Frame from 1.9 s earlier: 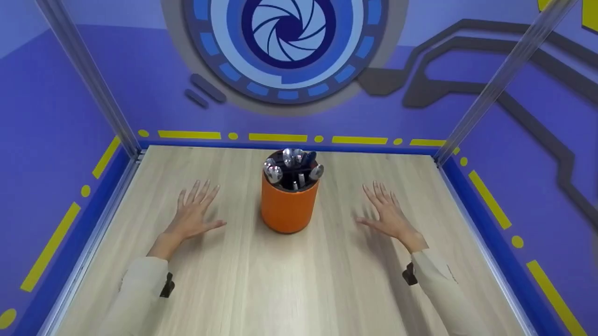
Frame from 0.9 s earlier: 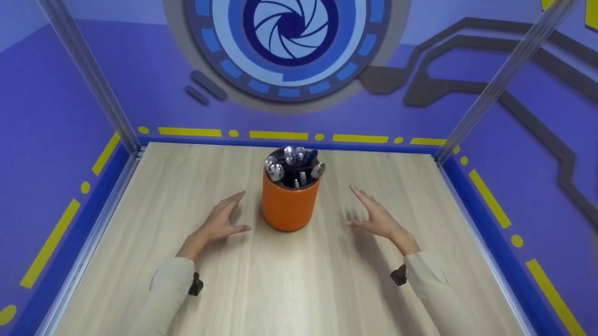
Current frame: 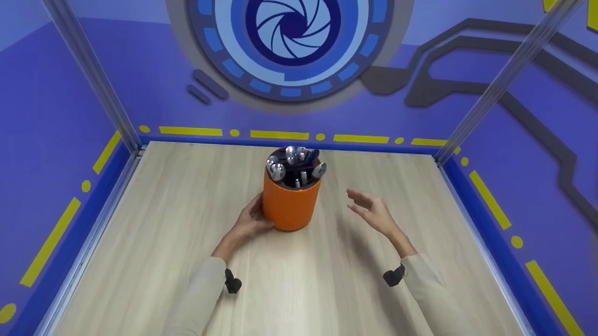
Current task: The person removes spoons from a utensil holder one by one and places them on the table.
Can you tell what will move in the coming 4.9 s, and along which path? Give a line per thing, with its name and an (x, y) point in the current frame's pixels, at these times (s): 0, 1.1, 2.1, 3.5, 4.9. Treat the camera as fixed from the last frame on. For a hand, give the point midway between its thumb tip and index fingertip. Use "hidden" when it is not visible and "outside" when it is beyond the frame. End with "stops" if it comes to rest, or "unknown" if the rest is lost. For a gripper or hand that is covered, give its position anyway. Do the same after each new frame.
ornate silver spoon: (320, 171) (320, 171) (316, 173) (310, 173) (308, 171)
right hand: (350, 202) (337, 176) (325, 173) (320, 174) (318, 170)

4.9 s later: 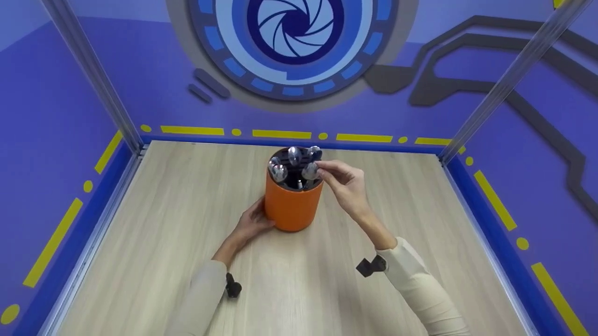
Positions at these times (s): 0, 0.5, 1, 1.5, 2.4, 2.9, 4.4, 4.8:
ornate silver spoon: (310, 173) (314, 172) (324, 177) (331, 182) (339, 194) (340, 200) (334, 221) (333, 223)
right hand: (321, 172) (326, 170) (335, 170) (342, 173) (350, 183) (349, 190) (343, 201) (342, 204)

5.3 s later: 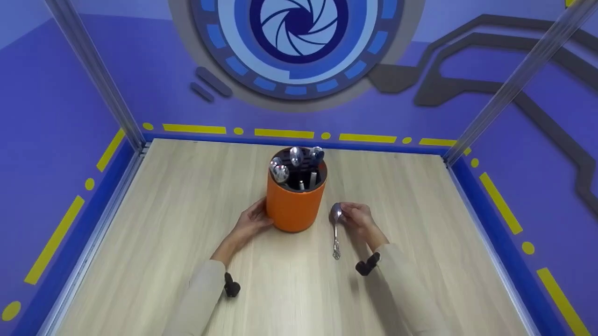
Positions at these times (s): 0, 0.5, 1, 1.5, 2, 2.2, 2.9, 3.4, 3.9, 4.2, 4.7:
right hand: (344, 209) (343, 212) (343, 212) (344, 213) (349, 204) (350, 198) (356, 181) (335, 175) (310, 178) (299, 177) (293, 173)

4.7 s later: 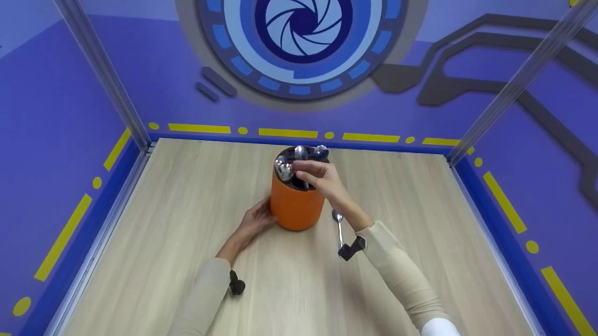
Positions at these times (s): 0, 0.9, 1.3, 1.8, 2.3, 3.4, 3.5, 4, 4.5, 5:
white-handled spoon: (285, 172) (287, 173) (292, 170) (303, 170) (306, 168) (319, 165) (321, 163) (333, 165) (340, 170) (345, 183)
right hand: (298, 172) (296, 176) (302, 174) (313, 171) (320, 166) (334, 156) (336, 155) (347, 151) (352, 158) (354, 166)

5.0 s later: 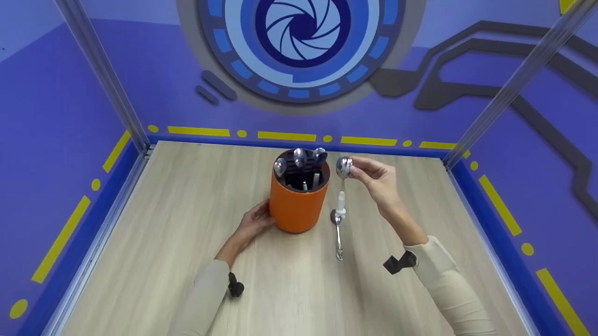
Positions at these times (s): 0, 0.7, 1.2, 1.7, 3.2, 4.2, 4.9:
white-handled spoon: (343, 186) (348, 201) (353, 217) (351, 232) (350, 249) stops
right hand: (353, 168) (358, 181) (359, 193) (357, 210) (355, 226) (360, 223) (355, 209)

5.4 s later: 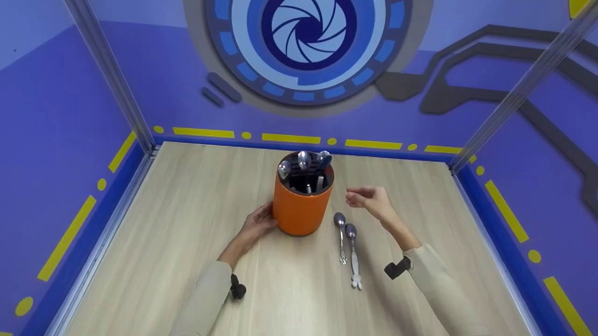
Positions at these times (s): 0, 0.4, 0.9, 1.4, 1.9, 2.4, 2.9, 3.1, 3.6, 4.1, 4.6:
dark blue spoon: (326, 161) (326, 161) (326, 161) (323, 163) (317, 162) (314, 162) (317, 160) (320, 158) (325, 155) (331, 153) (337, 153)
right hand: (351, 197) (340, 182) (333, 170) (332, 171) (328, 169) (325, 166) (329, 163) (332, 161) (339, 156) (345, 154) (352, 152)

